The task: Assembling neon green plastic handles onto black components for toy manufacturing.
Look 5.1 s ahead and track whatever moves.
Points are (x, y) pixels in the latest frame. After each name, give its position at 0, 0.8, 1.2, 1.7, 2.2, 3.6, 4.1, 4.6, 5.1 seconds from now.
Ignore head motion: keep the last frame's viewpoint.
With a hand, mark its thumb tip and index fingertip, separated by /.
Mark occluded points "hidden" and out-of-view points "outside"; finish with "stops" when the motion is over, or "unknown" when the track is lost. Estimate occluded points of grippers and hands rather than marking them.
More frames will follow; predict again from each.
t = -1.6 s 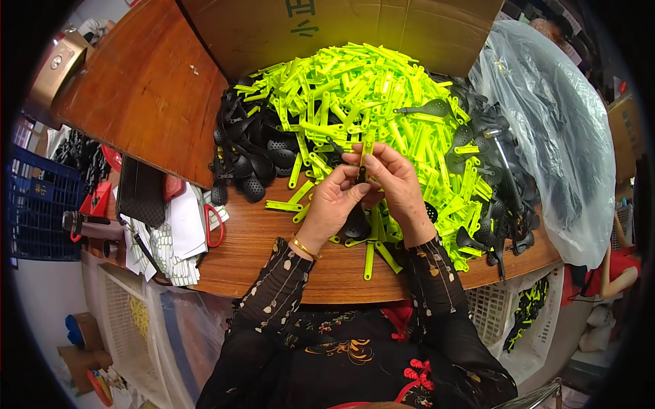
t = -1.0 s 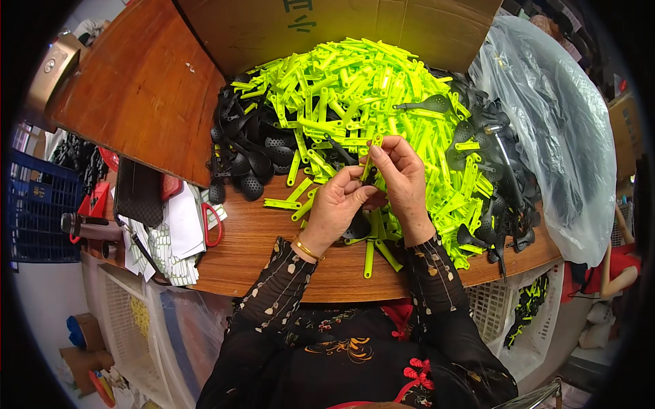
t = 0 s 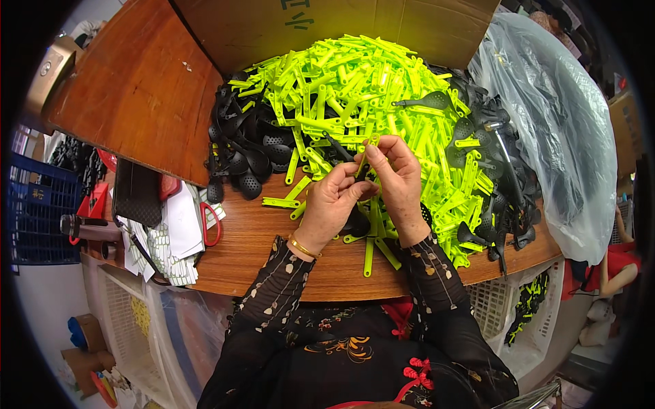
black toy slotted spoon: (355, 213) (351, 210) (346, 203) (338, 200) (335, 199) (326, 194) (324, 195) (268, 219) (260, 235)
neon green plastic handle: (366, 156) (350, 153) (343, 144) (329, 137) (330, 138) (321, 129) (321, 129) (280, 193) (264, 200)
left hand: (366, 182)/(367, 164) (352, 172)/(357, 162) (349, 166)/(354, 163) (340, 158)/(346, 153) (341, 160)/(347, 154) (334, 151)/(342, 149) (333, 148)/(340, 150) (283, 215)/(277, 209) (269, 208)/(262, 195)
right hand: (370, 149)/(371, 147) (355, 164)/(358, 157) (394, 143)/(400, 128) (406, 132)/(402, 116) (382, 92)/(387, 88) (371, 111)/(367, 107) (361, 102)/(355, 93) (317, 100)/(312, 95) (349, 134)/(345, 130)

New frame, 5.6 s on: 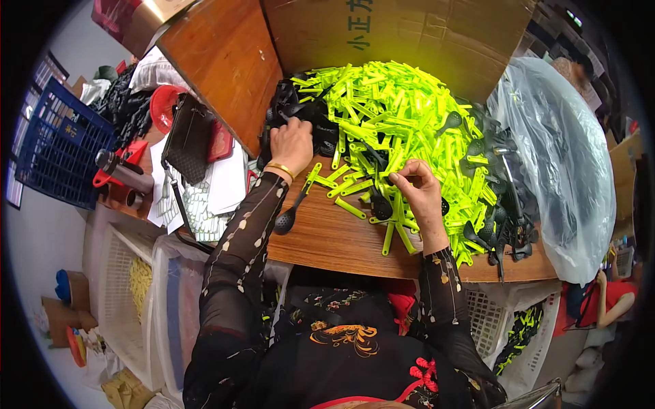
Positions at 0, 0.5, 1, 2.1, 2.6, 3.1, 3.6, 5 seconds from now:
black toy slotted spoon: hidden (304, 109) (322, 139) (409, 206) (387, 230) (402, 217) (401, 226) hidden
neon green plastic handle: (393, 181) (412, 190) (413, 185) (436, 197) (421, 198) (418, 199) (411, 208) (345, 179)
black toy slotted spoon: hidden hidden hidden (381, 156) (381, 156) (381, 156) (381, 156) (391, 165)
left hand: (308, 136)/(306, 132) (304, 122)/(293, 101) (357, 154)/(361, 152) (402, 213)/(404, 200) (397, 219)/(399, 205) (400, 224)/(404, 205) (400, 233)/(402, 220) (360, 179)/(355, 162)
right hand: (393, 175)/(400, 177) (405, 192)/(405, 186) (413, 188)/(413, 182) (439, 191)/(432, 179) (431, 192)/(418, 179) (424, 197)/(410, 191) (402, 215)/(401, 215) (397, 159)/(403, 154)

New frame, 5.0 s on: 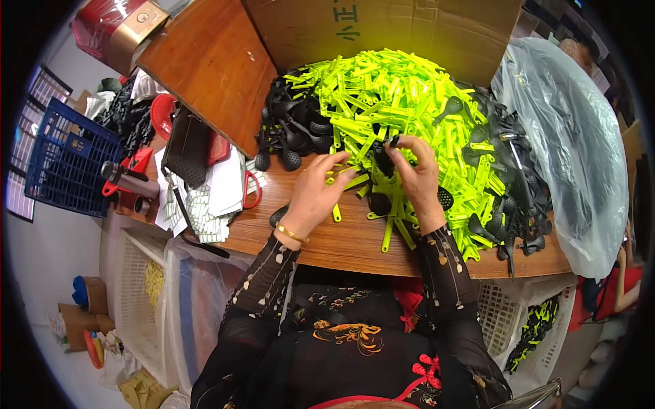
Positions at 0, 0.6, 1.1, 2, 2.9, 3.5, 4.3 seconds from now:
neon green plastic handle: (336, 176) (317, 202) stops
black toy slotted spoon: (384, 158) (358, 209) (366, 191) (384, 214) (385, 215) (375, 239) hidden
neon green plastic handle: hidden (346, 124) (364, 153) (399, 188) (402, 191) (396, 198) (360, 218)
left hand: (352, 174)/(347, 158) (356, 183)/(365, 182) (366, 198)/(364, 178) (387, 218)/(390, 200) (386, 223)/(390, 206) (385, 222)/(390, 214) (348, 228)/(344, 225)
right hand: (391, 151)/(396, 146) (349, 130)/(351, 122) (384, 155)/(384, 151) (400, 184)/(396, 169) (402, 190)/(398, 177) (385, 207)/(386, 189) (398, 186)/(398, 175)

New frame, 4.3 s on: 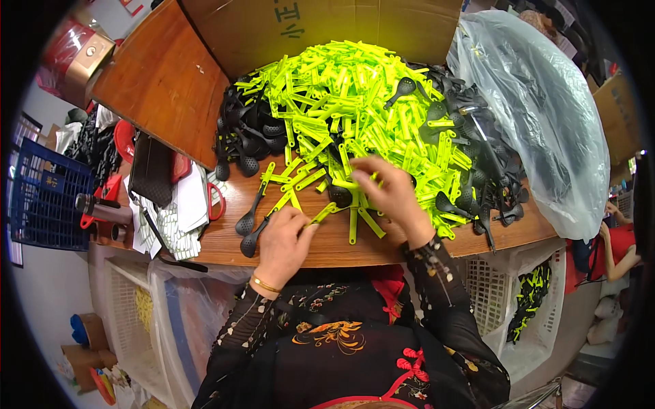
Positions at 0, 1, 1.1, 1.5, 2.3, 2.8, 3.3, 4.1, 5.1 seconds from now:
neon green plastic handle: (323, 214) (284, 200) stops
black toy slotted spoon: hidden (352, 233) (353, 234) (349, 231) (334, 231) (336, 240) (342, 246) (348, 248) (341, 258)
neon green plastic handle: hidden hidden hidden hidden hidden (356, 207) (360, 215) (371, 202) (358, 208)
left hand: (313, 225)/(309, 223) (350, 206)/(356, 198) (351, 206)/(357, 200) (348, 205)/(352, 192) (331, 202)/(334, 190) (335, 214)/(338, 201) (348, 219)/(348, 204) (358, 227)/(359, 211) (352, 235)/(354, 220)
right hand: (357, 176)/(355, 165) (373, 168)/(364, 164) (373, 168)/(364, 164) (378, 186)/(369, 177) (366, 196)/(362, 187) (364, 213)/(362, 196) (371, 219)/(369, 207) (380, 187)/(367, 193) (351, 217)/(350, 206)

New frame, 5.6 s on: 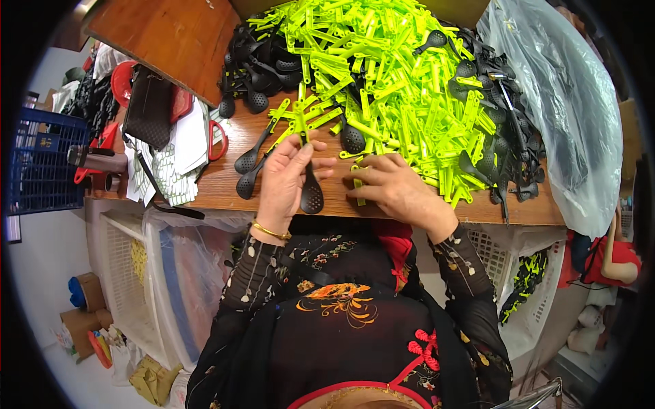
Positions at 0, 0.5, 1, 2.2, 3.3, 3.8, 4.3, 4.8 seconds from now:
black toy slotted spoon: (310, 188) (338, 205) (348, 213) (355, 176) (289, 170) hidden hidden hidden
neon green plastic handle: (301, 125) (355, 144) (372, 166) (384, 156) (301, 146) (251, 258) hidden hidden
neon green plastic handle cover: (359, 190) (374, 160) (370, 170) (385, 154) (301, 145) (251, 257) hidden hidden
left hand: (307, 146)/(314, 136) (351, 169)/(357, 160) (366, 176)/(372, 162) (373, 175)/(376, 165) (300, 165)/(304, 156) (255, 265)/(254, 269) (265, 246)/(265, 248) (266, 229)/(268, 225)
right hand: (369, 198)/(353, 192) (380, 164)/(378, 153) (378, 171)/(381, 164) (371, 165)/(369, 147) (362, 161)/(357, 149) (354, 165)/(348, 158) (350, 165)/(350, 144) (358, 148)/(353, 133)

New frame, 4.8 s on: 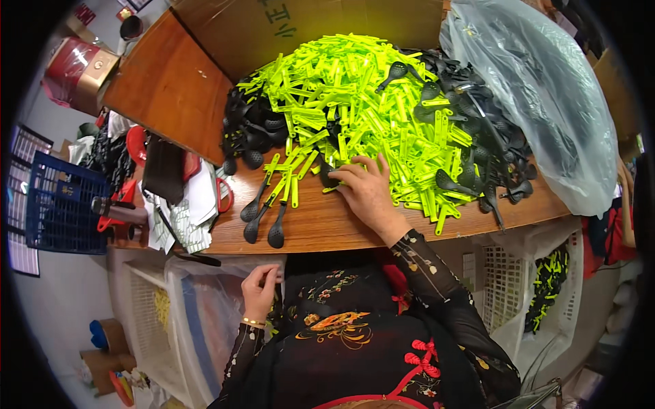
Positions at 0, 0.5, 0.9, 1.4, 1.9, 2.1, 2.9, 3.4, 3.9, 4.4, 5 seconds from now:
black toy slotted spoon: (327, 174) (329, 189) (339, 205) (338, 201) (331, 197) (332, 188) (342, 220) (367, 205) (371, 204) (365, 207) (374, 227)
neon green plastic handle: hidden hidden hidden hidden hidden hidden (389, 184) (388, 179) (386, 178) (381, 182) (393, 205)
left hand: (274, 271)/(276, 267) (324, 183)/(330, 179) (329, 191)/(332, 190) (335, 198)/(338, 197) (327, 190)/(336, 188) (334, 186)/(336, 173) (353, 197)/(377, 204) (370, 211)/(387, 218) (378, 210)/(382, 197) (373, 214)/(374, 195) (381, 232)/(388, 210)
right hand: (342, 188)/(334, 176) (359, 206)/(352, 204) (378, 175)/(377, 170) (380, 175)/(376, 164) (376, 174)/(367, 166) (345, 169)/(340, 160) (388, 191)/(383, 184) (390, 176)/(385, 164) (386, 178)/(382, 152) (385, 179)/(376, 158) (381, 214)/(385, 182)

